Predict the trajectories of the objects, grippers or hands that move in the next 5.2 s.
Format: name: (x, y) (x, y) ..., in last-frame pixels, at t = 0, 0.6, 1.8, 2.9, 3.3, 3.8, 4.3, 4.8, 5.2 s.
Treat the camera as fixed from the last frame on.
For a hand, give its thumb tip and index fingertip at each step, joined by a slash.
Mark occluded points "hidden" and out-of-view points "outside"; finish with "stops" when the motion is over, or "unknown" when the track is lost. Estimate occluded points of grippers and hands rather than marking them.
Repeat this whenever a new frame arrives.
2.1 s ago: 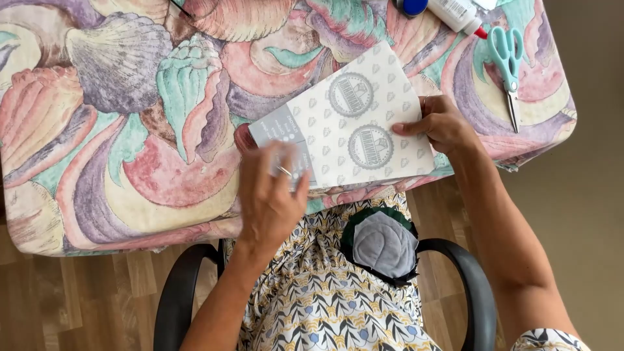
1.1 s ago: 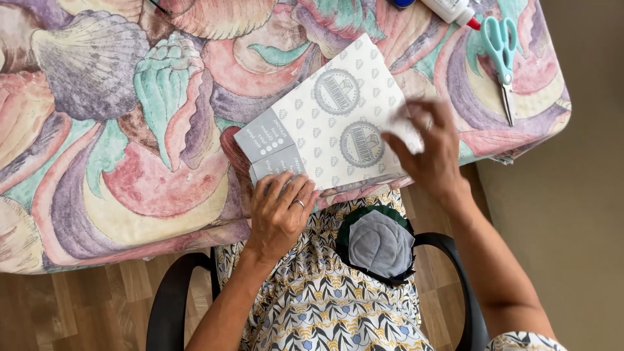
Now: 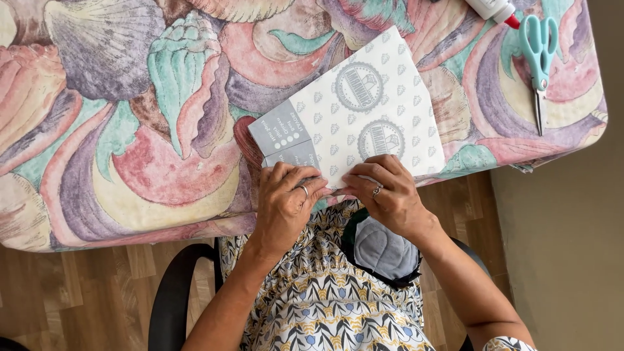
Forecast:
left hand: (333, 189)/(325, 184) (293, 200)/(286, 185) (297, 194)/(261, 154) (299, 201)/(277, 173) (299, 200)/(270, 169) (298, 199)/(278, 182) (299, 203)/(278, 181) (298, 203)/(267, 171) (299, 201)/(271, 167)
right hand: (343, 187)/(347, 183) (340, 183)/(342, 179) (416, 188)/(443, 119) (422, 179)/(437, 139) (422, 184)/(443, 136) (419, 182)/(438, 141) (414, 184)/(438, 139) (409, 180)/(436, 137) (409, 177)/(433, 142)

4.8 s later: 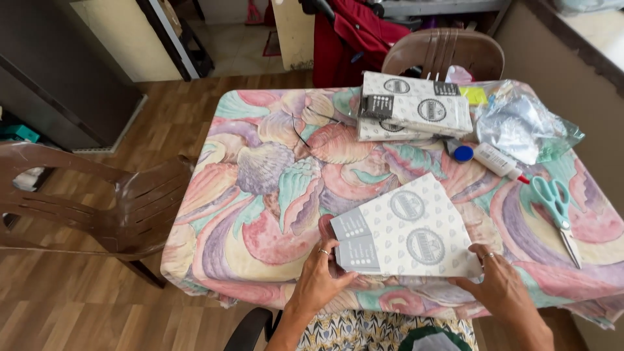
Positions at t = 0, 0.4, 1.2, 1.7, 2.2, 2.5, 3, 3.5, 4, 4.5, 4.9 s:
left hand: (356, 276)/(338, 245) (356, 276)/(341, 244) (357, 276)/(343, 251) (354, 272)/(343, 254) (357, 266)/(345, 253) (357, 267)/(346, 252) (357, 268)/(346, 251) (356, 268)/(345, 237) (359, 273)/(347, 254) stops
right hand: (450, 281)/(472, 250) (450, 280)/(470, 254) (400, 272)/(398, 265) (401, 270)/(400, 265) (401, 261)/(403, 260) (400, 262)/(402, 261) (395, 268)/(400, 259) (456, 280)/(473, 243) (399, 265)/(399, 264) (395, 264)/(397, 262) (395, 260)/(396, 260)

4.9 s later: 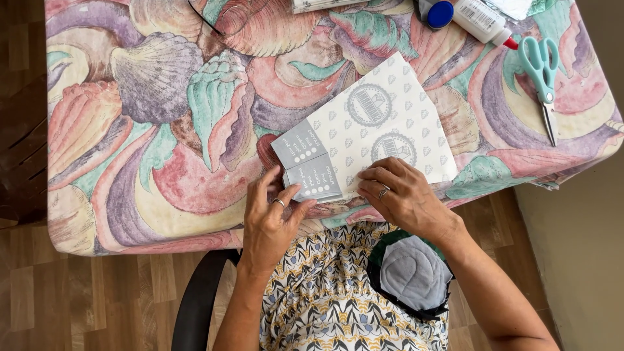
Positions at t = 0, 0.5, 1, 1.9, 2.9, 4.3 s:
left hand: (315, 204)/(298, 190) (312, 197)/(307, 195) (311, 196)/(305, 196) (309, 200)/(300, 196) (307, 195)/(300, 195) (301, 203)/(298, 196)
right hand: (358, 190)/(358, 189) (350, 193)/(350, 188) (345, 191)/(346, 192) (342, 193)/(345, 190) (344, 186)/(345, 186) (340, 191)/(339, 196)

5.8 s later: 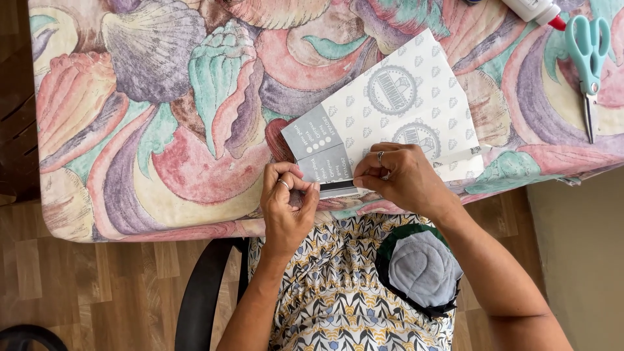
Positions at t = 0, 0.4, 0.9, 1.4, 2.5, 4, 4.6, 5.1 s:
blue bottle cap: outside outside outside outside outside outside (428, 179) (420, 178)
left hand: (314, 183)/(306, 194) (322, 199)/(343, 188) (344, 207)/(353, 183) (376, 214)/(381, 180) (384, 222)/(404, 176) (377, 220)/(403, 177) (375, 213)/(395, 172) (373, 209)/(398, 172)
right hand: (356, 180)/(356, 180) (361, 173)/(366, 175) (390, 174)/(395, 175) (401, 175)/(407, 179) (435, 170)/(440, 163) (488, 22)/(500, 7) (419, 199)/(418, 172) (409, 192)/(411, 168)

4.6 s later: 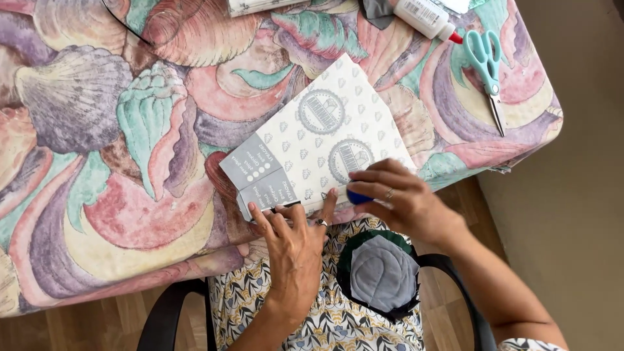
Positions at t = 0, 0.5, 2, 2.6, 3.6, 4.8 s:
blue bottle cap: (359, 194) (354, 194) (409, 176) (310, 216) (286, 202) (212, 215)
left hand: (325, 231)/(334, 190) (323, 227)/(337, 189) (304, 228)/(337, 190) (303, 228)/(295, 206) (298, 209)/(290, 201) (222, 217)/(208, 201)
right hand: (355, 214)/(349, 188) (347, 207)/(344, 185) (396, 184)/(399, 166) (299, 226)/(296, 210) (330, 206)/(327, 203) (329, 215)/(331, 206)

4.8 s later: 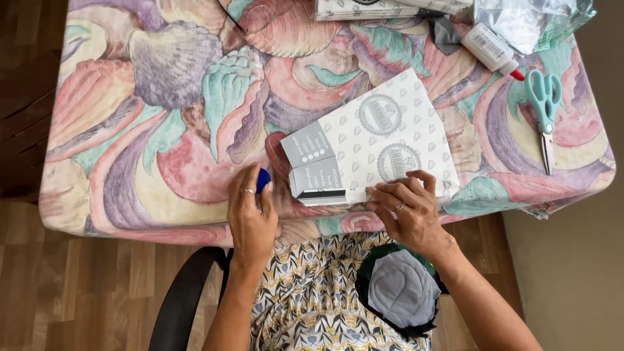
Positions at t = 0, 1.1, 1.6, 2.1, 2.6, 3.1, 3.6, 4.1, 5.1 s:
single printed paper wrapper: hidden (370, 137) (381, 122) (364, 123) (364, 132) (368, 152) (371, 153) (368, 149) (366, 146)
left hand: (267, 184)/(260, 166) (312, 181)/(307, 182) (339, 206)/(326, 194) (348, 203)/(333, 170) (349, 201)/(332, 169) (352, 198)/(325, 197) (315, 171)/(316, 170) (311, 166)/(312, 166) (312, 163)/(311, 168)
right hand: (366, 202)/(370, 194) (363, 186)/(365, 186) (402, 150)/(404, 156) (356, 174)/(366, 182) (351, 88)/(349, 86) (352, 168)/(351, 174) (352, 167)/(353, 169) (394, 177)/(395, 176) (403, 178)/(400, 178)

